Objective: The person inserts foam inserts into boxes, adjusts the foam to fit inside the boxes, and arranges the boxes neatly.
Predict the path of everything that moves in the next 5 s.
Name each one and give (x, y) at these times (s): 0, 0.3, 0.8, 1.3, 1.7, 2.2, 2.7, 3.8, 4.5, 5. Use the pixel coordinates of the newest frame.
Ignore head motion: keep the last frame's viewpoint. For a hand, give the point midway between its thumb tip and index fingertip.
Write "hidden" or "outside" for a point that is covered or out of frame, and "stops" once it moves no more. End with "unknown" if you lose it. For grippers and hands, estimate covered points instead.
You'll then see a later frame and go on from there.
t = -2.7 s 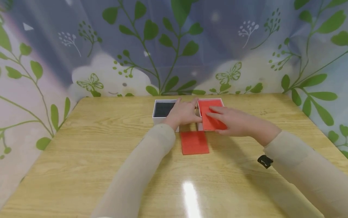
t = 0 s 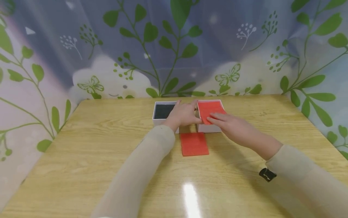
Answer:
right hand: (212, 123) (212, 122) (211, 121) (205, 119) (203, 117) (211, 120) stops

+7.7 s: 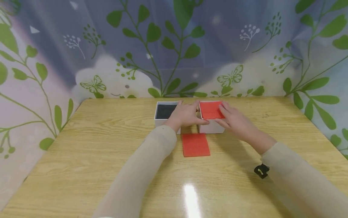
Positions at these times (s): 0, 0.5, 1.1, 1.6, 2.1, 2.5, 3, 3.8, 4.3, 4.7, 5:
right hand: (216, 113) (217, 113) (212, 115) (209, 123) (209, 126) (209, 125) (208, 124) (208, 123) (208, 120) (220, 120) (220, 120)

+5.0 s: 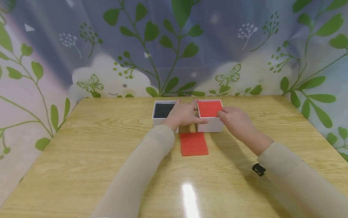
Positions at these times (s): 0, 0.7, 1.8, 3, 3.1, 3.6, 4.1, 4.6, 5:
right hand: (218, 119) (218, 119) (203, 105) (215, 113) (217, 116) (217, 120) (215, 125) (208, 134) (197, 146)

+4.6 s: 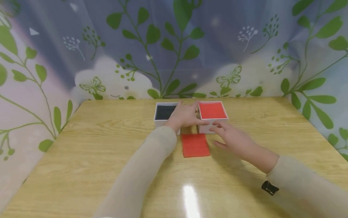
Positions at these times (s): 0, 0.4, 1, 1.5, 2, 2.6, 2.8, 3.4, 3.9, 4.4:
red foam square: (196, 145) (195, 146) (194, 146) (197, 149) (206, 150) (213, 148) (215, 145) (218, 135) (217, 127) (216, 121)
right hand: (209, 135) (198, 147) (190, 147) (192, 149) (199, 149) (207, 148) (209, 146) (211, 136) (211, 129) (212, 128)

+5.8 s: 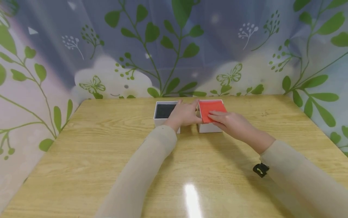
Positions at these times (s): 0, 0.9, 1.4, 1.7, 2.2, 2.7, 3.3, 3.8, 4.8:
right hand: (209, 119) (207, 116) (208, 121) (207, 124) (205, 124) (203, 122) (220, 120) (220, 122) (207, 114)

